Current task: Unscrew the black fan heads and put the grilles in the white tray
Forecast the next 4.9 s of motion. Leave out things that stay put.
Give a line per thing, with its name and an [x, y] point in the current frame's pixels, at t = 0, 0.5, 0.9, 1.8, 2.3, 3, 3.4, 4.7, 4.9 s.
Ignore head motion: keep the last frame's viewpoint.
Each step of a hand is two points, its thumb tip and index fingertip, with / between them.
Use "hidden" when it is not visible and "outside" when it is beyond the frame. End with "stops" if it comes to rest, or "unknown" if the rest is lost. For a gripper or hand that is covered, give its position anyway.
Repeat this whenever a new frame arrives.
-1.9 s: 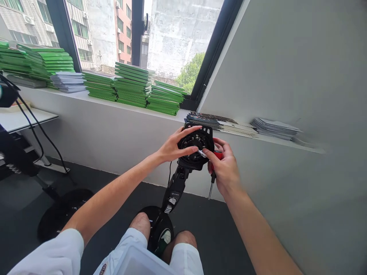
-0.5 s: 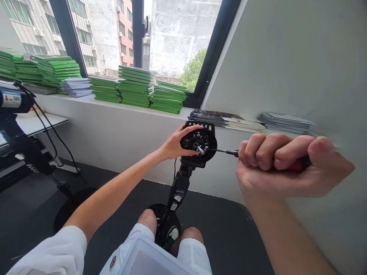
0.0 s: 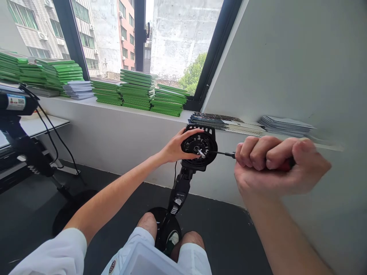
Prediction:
red-handled screwdriver: [258, 159] [242, 168] [246, 166] [244, 164] [248, 164] [246, 163] [253, 164] [241, 164] [239, 164]
right hand: [287, 135]/[270, 168] [231, 168]/[245, 155] [237, 165]/[258, 167] [235, 166]/[272, 175] [239, 162]/[271, 172] [235, 163]/[258, 157] [236, 160]/[273, 179] unknown

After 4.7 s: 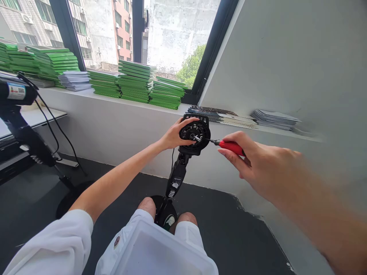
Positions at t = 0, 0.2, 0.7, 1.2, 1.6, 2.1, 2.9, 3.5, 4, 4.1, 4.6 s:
red-handled screwdriver: [232, 145] [230, 145] [233, 141] [228, 143] [227, 143] [235, 141] [235, 138] [241, 140] [235, 139] [231, 139] [238, 140]

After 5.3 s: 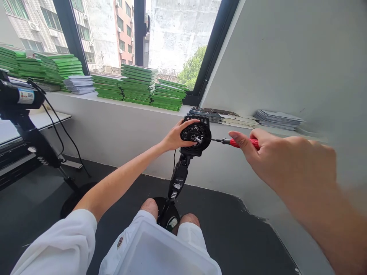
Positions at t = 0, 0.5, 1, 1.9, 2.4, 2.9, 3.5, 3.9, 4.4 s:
red-handled screwdriver: [234, 142] [235, 142] [234, 139] [230, 141] hidden hidden [227, 142] stops
left hand: [197, 143]/[199, 121] [196, 143]/[199, 121] [197, 142]/[199, 121] [196, 142]/[199, 120] [199, 137]/[202, 113] [197, 139]/[200, 118] [196, 142]/[200, 120] stops
right hand: [237, 135]/[256, 148] [238, 130]/[256, 147] [238, 135]/[254, 143] [232, 146]/[242, 139] unknown

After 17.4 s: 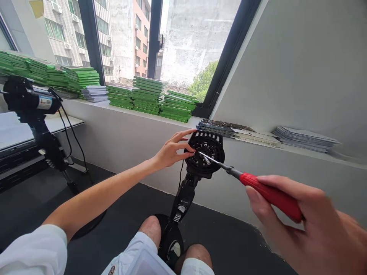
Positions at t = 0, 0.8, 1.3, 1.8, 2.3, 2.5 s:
red-handled screwdriver: hidden [212, 157] [210, 148] [216, 149] [213, 144] [209, 145]

